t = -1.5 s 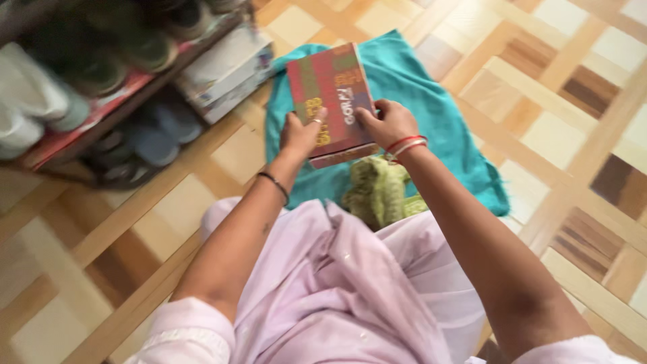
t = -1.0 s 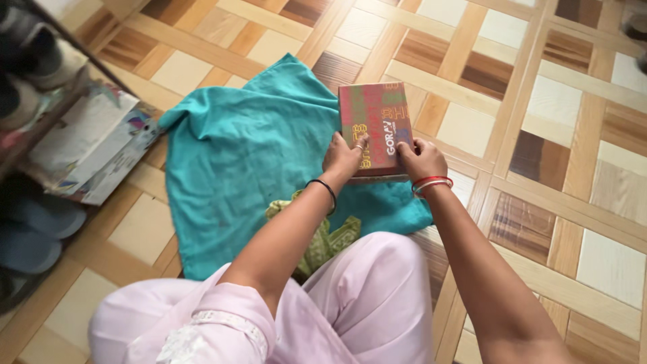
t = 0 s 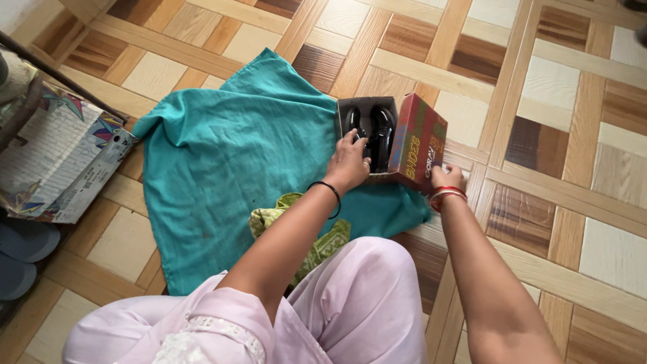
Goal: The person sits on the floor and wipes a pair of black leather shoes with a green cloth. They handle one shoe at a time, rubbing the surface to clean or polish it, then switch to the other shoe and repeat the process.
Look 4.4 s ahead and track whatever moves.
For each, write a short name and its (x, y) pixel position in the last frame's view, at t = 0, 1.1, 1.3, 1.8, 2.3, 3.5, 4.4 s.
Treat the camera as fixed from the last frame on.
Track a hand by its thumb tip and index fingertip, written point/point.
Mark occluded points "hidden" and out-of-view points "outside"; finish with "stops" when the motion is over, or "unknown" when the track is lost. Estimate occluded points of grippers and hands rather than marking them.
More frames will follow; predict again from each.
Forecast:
black leather shoe: (353, 127) (357, 128) (359, 129) (346, 118) (303, 119) (251, 172) (251, 172)
black leather shoe: (381, 135) (379, 127) (381, 136) (367, 137) (350, 120) (280, 159) (280, 159)
green patterned cloth: (311, 240) (311, 240) (311, 240) (311, 240) (311, 240) (294, 241) (307, 216)
left hand: (367, 161)/(367, 140) (363, 163)/(342, 144) (364, 146)/(343, 136) (334, 118)/(334, 127) (300, 147)/(281, 135) (260, 231)/(256, 218) (288, 230)/(275, 195)
right hand: (437, 167)/(449, 165) (384, 173)/(376, 145) (386, 169)/(377, 152) (382, 162)/(378, 153) (370, 141)/(366, 134) (276, 218)/(280, 194) (314, 198)/(319, 168)

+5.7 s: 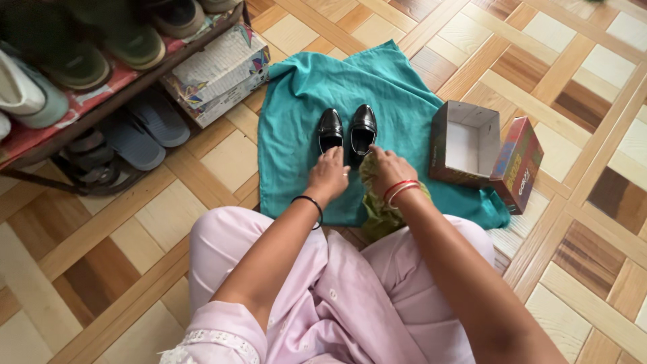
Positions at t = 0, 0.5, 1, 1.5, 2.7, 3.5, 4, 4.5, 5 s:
black leather shoe: (330, 133) (323, 141) (319, 181) (305, 186) (320, 185) (319, 184) (322, 179) (330, 183) (319, 185)
green patterned cloth: (382, 200) (376, 201) (366, 193) (360, 192) (366, 198) (367, 201) (365, 201) (364, 194) (364, 194)
left hand: (348, 168)/(341, 147) (322, 159)/(322, 153) (292, 168)/(301, 172) (291, 171)/(299, 172) (294, 173)/(303, 175) (301, 169)/(293, 165) (298, 165)/(292, 166) (319, 169)/(310, 171) (323, 173)/(308, 175)
right hand: (378, 178)/(370, 148) (375, 182)/(367, 158) (369, 163)/(368, 131) (325, 194)/(311, 175) (350, 188)/(342, 168) (352, 196)/(347, 175) (355, 185)/(349, 165) (351, 175)/(358, 152) (348, 166)/(364, 159)

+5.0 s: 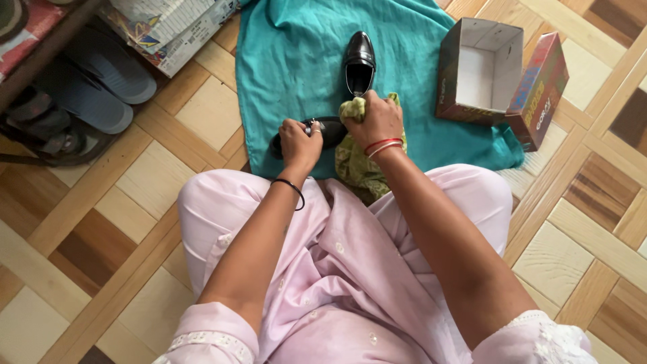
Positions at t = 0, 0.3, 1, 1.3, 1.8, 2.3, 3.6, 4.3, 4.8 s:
black leather shoe: (315, 132) (311, 132) (320, 118) (298, 102) (319, 87) (306, 105) (297, 116) (312, 88) (302, 92)
green patterned cloth: (364, 150) (364, 151) (365, 150) (362, 151) (361, 146) (351, 144) (349, 143) (353, 138) (357, 153)
left hand: (317, 122)/(300, 126) (324, 132)/(300, 133) (300, 106)/(313, 114) (271, 102)/(292, 96) (281, 107)/(318, 103) (296, 111)/(320, 101) (338, 150)/(338, 127) (313, 128)/(313, 92) (293, 116)/(301, 102)
right hand: (345, 115)/(363, 105) (349, 110)/(365, 97) (353, 108)/(367, 87) (355, 108)/(354, 79) (312, 118)/(299, 100) (321, 120)/(301, 97) (300, 116)/(288, 116) (348, 93)/(340, 69) (340, 119)/(330, 110)

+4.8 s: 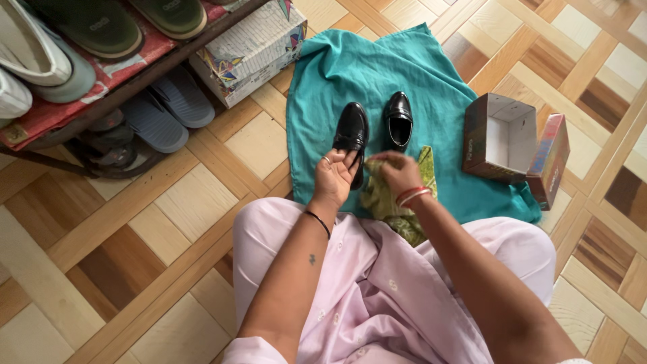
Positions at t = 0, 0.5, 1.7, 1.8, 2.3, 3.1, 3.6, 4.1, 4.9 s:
black leather shoe: (350, 136) (351, 139) (359, 144) (364, 140) (365, 148) (363, 154) (366, 154) (362, 140) (367, 139)
green patterned cloth: (394, 197) (404, 193) (401, 185) (399, 186) (400, 187) (404, 191) (405, 189) (406, 196) (404, 198)
left hand: (339, 156)/(346, 145) (332, 152)/(348, 145) (351, 154)/(366, 143) (350, 152)/(365, 146) (347, 151)/(368, 145) (349, 152)/(366, 146) (350, 153)/(371, 149) (328, 147)/(355, 141) (340, 151)/(365, 146)
right hand: (382, 165)/(372, 155) (372, 170)/(367, 157) (386, 145)/(369, 128) (393, 138)/(377, 119) (386, 146)/(373, 113) (383, 143)/(366, 130) (376, 147)/(361, 136) (407, 152)/(390, 136) (384, 165)/(374, 150)

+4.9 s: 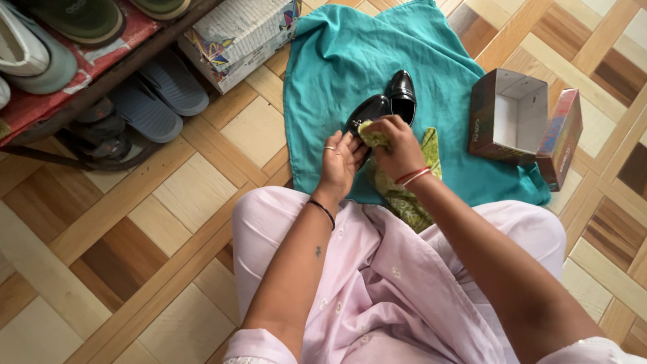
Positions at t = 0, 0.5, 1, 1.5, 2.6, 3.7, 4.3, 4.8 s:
black leather shoe: (365, 119) (361, 126) (343, 140) (340, 144) (352, 140) (346, 132) (353, 152) (347, 157)
green patterned cloth: (404, 180) (404, 186) (408, 184) (413, 189) (418, 183) (411, 183) (402, 182) (408, 183)
left hand: (337, 133)/(363, 126) (336, 134)/(356, 128) (353, 153)/(345, 138) (332, 177)/(331, 164) (347, 135)/(359, 128) (311, 116)/(339, 122) (350, 177)/(344, 139) (342, 180)/(338, 145)
right hand: (383, 146)/(371, 131) (397, 164)/(385, 152) (385, 172)/(372, 158) (384, 173)/(372, 160) (388, 158)/(385, 128) (378, 173)/(362, 160) (394, 153)/(389, 131) (382, 166)/(369, 143)

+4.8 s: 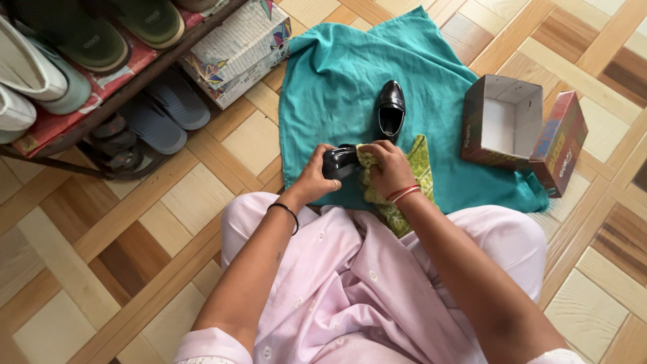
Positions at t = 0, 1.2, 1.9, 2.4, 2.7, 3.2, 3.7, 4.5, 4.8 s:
black leather shoe: (342, 162) (342, 123) (342, 129) (346, 121) (349, 111) (349, 104) (350, 102) (339, 106) (357, 117)
green patterned cloth: (396, 185) (383, 177) (384, 182) (382, 189) (392, 186) (392, 172) (394, 162) (387, 155) (387, 169)
left hand: (338, 183)/(334, 150) (349, 133)/(340, 96) (351, 145)/(338, 111) (358, 133)/(336, 96) (356, 121)/(332, 82) (353, 114)/(334, 73) (354, 110)/(336, 76) (349, 118)/(329, 88) (357, 136)/(348, 98)
right hand: (372, 169)/(358, 148) (362, 129)/(351, 106) (369, 139)/(362, 115) (379, 136)/(371, 112) (386, 129)/(377, 104) (390, 107)/(388, 86) (384, 97)/(377, 76) (372, 111)/(358, 84) (384, 104)/(392, 98)

